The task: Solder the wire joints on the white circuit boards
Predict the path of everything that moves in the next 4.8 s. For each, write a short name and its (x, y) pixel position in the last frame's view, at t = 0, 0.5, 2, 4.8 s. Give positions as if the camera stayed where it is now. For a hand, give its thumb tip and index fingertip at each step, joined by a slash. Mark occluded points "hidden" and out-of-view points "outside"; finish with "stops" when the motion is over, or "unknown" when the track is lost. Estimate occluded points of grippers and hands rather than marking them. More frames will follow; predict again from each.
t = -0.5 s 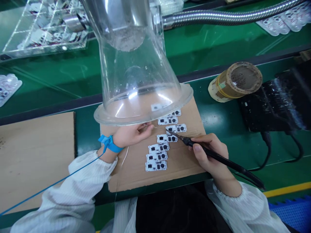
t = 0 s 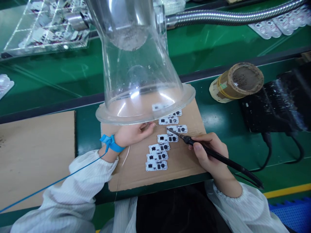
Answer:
black soldering iron: (207, 150) (203, 141) (197, 139) (202, 134)
thin solder wire: (127, 153) (118, 146) (122, 145) hidden
left hand: (153, 124)/(148, 128) (142, 116)/(141, 116) (145, 117)/(143, 119) unknown
right hand: (191, 143)/(193, 141) (190, 133)/(190, 132) (183, 134)/(185, 131) (188, 126)/(189, 125)

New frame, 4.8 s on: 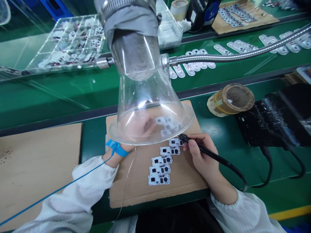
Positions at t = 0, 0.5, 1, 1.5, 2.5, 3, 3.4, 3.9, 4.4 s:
black soldering iron: (202, 148) (202, 147) (204, 146) (218, 157) (198, 145) (198, 144) (197, 142) (196, 142) (194, 141)
thin solder wire: hidden hidden (133, 156) (120, 167) (127, 160) stops
right hand: (188, 140)/(189, 138) (188, 140)/(189, 137) (192, 138)/(191, 136) (210, 148)/(205, 145) (183, 138)/(182, 138) (183, 137)/(183, 138) (183, 136)/(182, 136) (183, 135)/(182, 135) (181, 135)/(180, 134)

